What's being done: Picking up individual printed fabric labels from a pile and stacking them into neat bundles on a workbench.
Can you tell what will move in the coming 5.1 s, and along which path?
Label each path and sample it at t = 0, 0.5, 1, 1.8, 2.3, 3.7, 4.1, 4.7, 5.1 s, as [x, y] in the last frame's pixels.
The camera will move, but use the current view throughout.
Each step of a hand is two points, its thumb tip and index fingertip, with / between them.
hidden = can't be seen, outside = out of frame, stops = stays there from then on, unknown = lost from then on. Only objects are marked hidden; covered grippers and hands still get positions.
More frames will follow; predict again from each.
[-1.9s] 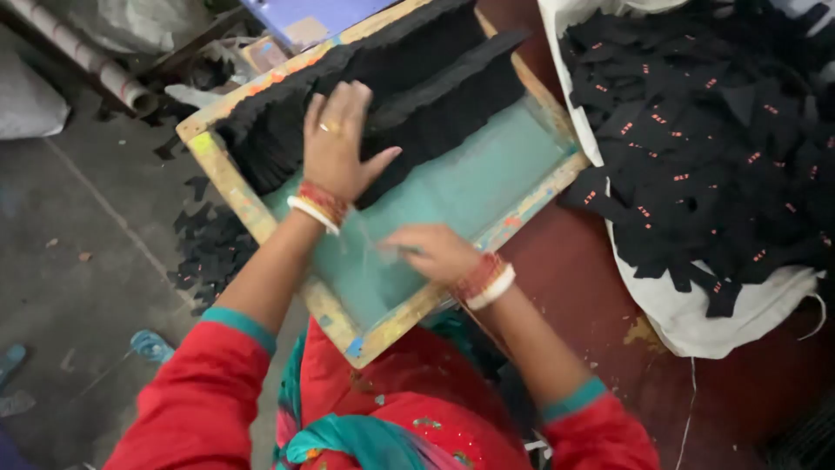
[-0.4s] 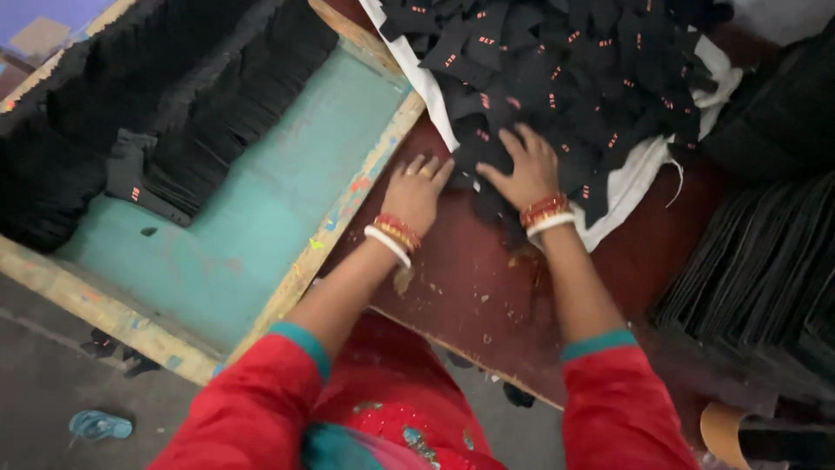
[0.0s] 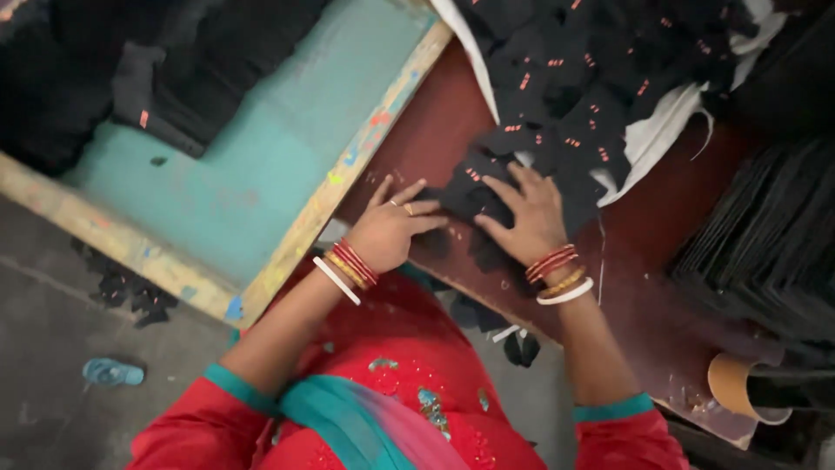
bundle of black printed fabric labels: hidden [405, 266] [397, 253] [447, 280] [379, 202] [441, 236] [411, 236] [391, 213] [412, 221]
black printed fabric label: hidden [557, 221] [547, 234] [488, 272] hidden hidden hidden hidden hidden
left hand: [406, 240]/[441, 229] [394, 260]/[402, 272] [416, 257]/[422, 247] [465, 312]/[458, 285] [400, 220]/[399, 218] [469, 247]/[465, 226] [437, 256]/[435, 249] [419, 234]/[415, 237] [438, 243]/[436, 247]
right hand: [482, 216]/[492, 175] [414, 270]/[415, 245] [551, 243]/[580, 219] [482, 281]/[493, 260] [523, 249]/[529, 237] [462, 270]/[466, 250] [487, 288]/[498, 286] [539, 238]/[545, 215] [545, 236]/[547, 207]

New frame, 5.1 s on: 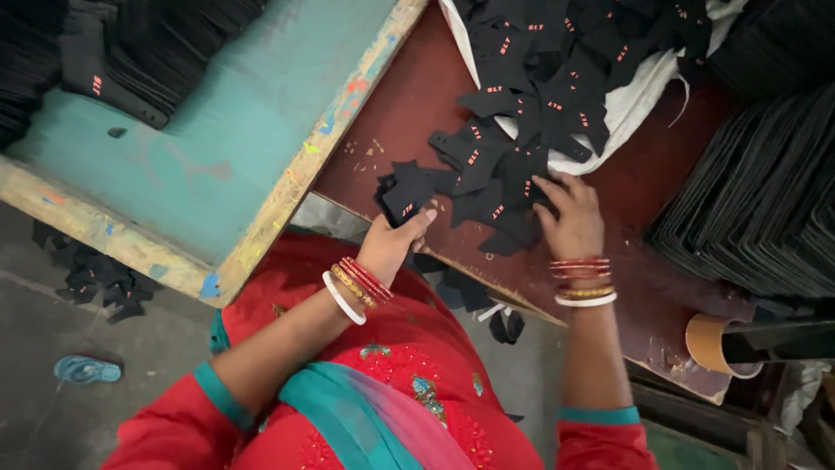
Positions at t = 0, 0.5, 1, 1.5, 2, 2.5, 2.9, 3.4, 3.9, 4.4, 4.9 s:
bundle of black printed fabric labels: [404, 193] [403, 198] [443, 222] [389, 181] [347, 161] [358, 176] [450, 257] [442, 225] [343, 165] [360, 176] [363, 167]
black printed fabric label: hidden hidden [486, 237] [486, 237] [454, 249] [432, 299] hidden hidden hidden hidden hidden
black printed fabric label: hidden hidden [516, 212] [516, 212] [516, 212] [516, 212] [500, 218] [494, 246] hidden hidden hidden
black printed fabric label: [467, 162] [467, 162] [467, 162] [467, 162] [467, 162] [467, 162] [467, 162] [467, 162] [467, 162] [467, 162] [441, 190]
left hand: [431, 215]/[429, 220] [429, 218]/[423, 224] [471, 247]/[463, 234] [420, 206]/[418, 180] [382, 187]/[376, 186] [387, 201]/[379, 197] [450, 300]/[451, 294] [449, 265]/[446, 229] [384, 197]/[362, 152] [391, 203]/[391, 211] [396, 203]/[395, 191]
right hand: [538, 205]/[540, 176] [510, 235]/[512, 208] [470, 258]/[480, 240] [528, 254]/[543, 234] [463, 255]/[497, 234] [493, 302]/[466, 275] [491, 241]/[479, 234] [488, 259]/[486, 247] [466, 214]/[465, 201] [465, 201]/[481, 180] [449, 212]/[462, 168]

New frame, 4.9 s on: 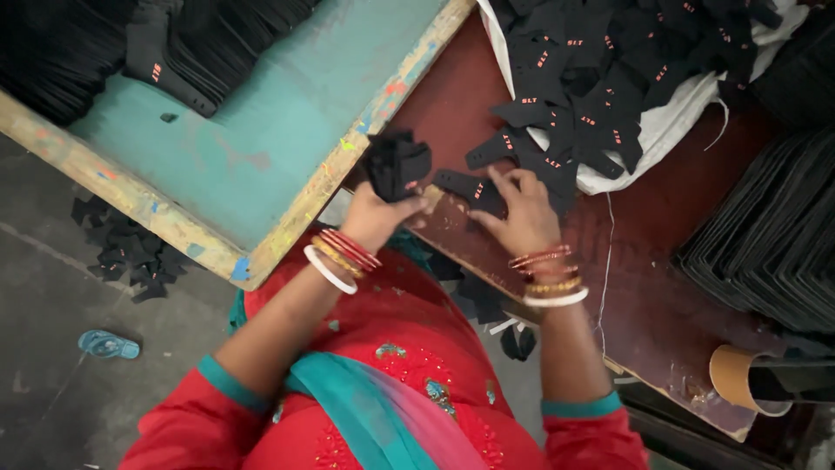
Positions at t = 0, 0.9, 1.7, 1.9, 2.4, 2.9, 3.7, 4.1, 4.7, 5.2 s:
bundle of black printed fabric labels: [395, 164] [425, 191] [386, 141] [439, 206] [411, 167] [409, 165] [423, 169] [413, 163] [384, 153] [389, 153]
black printed fabric label: [475, 191] [438, 197] hidden hidden hidden hidden hidden hidden hidden hidden
left hand: [424, 201]/[424, 190] [437, 223]/[428, 202] [418, 184]/[398, 146] [442, 250]/[434, 213] [441, 211]/[438, 198] [433, 198]/[432, 193] [454, 197]/[453, 184] [446, 195]/[441, 184] [422, 179]/[414, 159] [418, 194]/[423, 178]
right hand: [476, 214]/[492, 172] [465, 214]/[458, 208] [496, 210]/[493, 197] [467, 226]/[462, 217] [572, 184]/[576, 152] [613, 171]/[613, 139] [508, 180]/[523, 166] [512, 166]/[530, 159] [552, 120]/[573, 120] [492, 220]/[493, 182]

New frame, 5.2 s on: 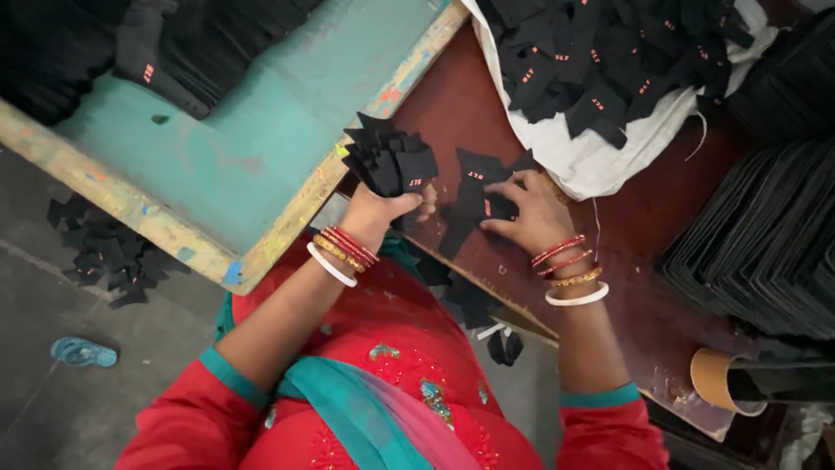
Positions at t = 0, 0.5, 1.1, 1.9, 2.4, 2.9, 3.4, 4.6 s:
bundle of black printed fabric labels: [390, 159] [427, 175] [437, 176] [403, 159] [405, 156] [432, 197] [393, 167] [427, 170]
black printed fabric label: [525, 233] [525, 233] [525, 233] [525, 233] [534, 253] [479, 209] hidden hidden
black printed fabric label: hidden hidden hidden [513, 176] [513, 176] [513, 176] [513, 176] [457, 175]
left hand: [418, 200]/[423, 185] [448, 232]/[449, 216] [463, 225]/[473, 199] [433, 202]/[428, 182] [434, 196]/[429, 187] [446, 258]/[454, 230] [418, 215]/[416, 177] [446, 218]/[446, 179]
right hand: [487, 229]/[490, 191] [462, 201]/[464, 171] [480, 196]/[496, 177] [528, 227]/[546, 215] [536, 266]/[541, 236] [478, 230]/[470, 218] [458, 236]/[483, 209] [475, 200]/[498, 177]

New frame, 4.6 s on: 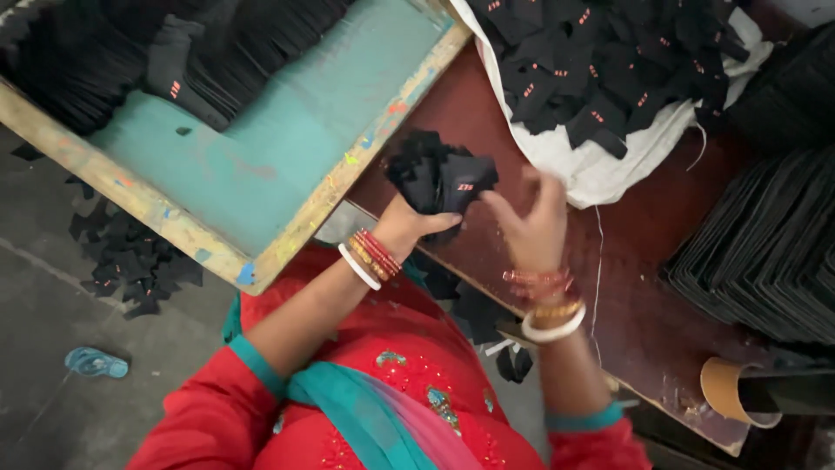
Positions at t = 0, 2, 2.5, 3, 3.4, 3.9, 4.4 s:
bundle of black printed fabric labels: [438, 176] [505, 212] [492, 215] [477, 218] [234, 125] [213, 98] [211, 127]
left hand: [458, 222]/[457, 185] [503, 253]/[490, 172] [487, 198]/[493, 180] [469, 261]/[451, 203] [195, 173]/[146, 104] [218, 125]/[161, 76] [222, 105]/[154, 55]

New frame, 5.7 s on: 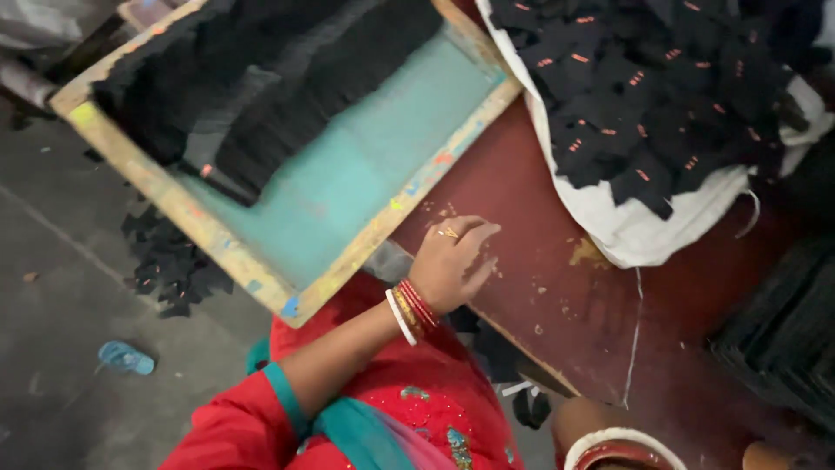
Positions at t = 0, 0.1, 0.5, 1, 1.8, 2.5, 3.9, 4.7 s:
small bundle of black fabric labels: hidden hidden hidden hidden hidden [499, 247] [448, 207] [473, 250]
left hand: [493, 262]/[496, 226] [491, 259]/[495, 226] [489, 257]/[488, 246] [487, 255]/[484, 248] [448, 249]/[452, 236] [484, 216]/[485, 204] [463, 235]/[451, 228] [501, 279]/[480, 248]

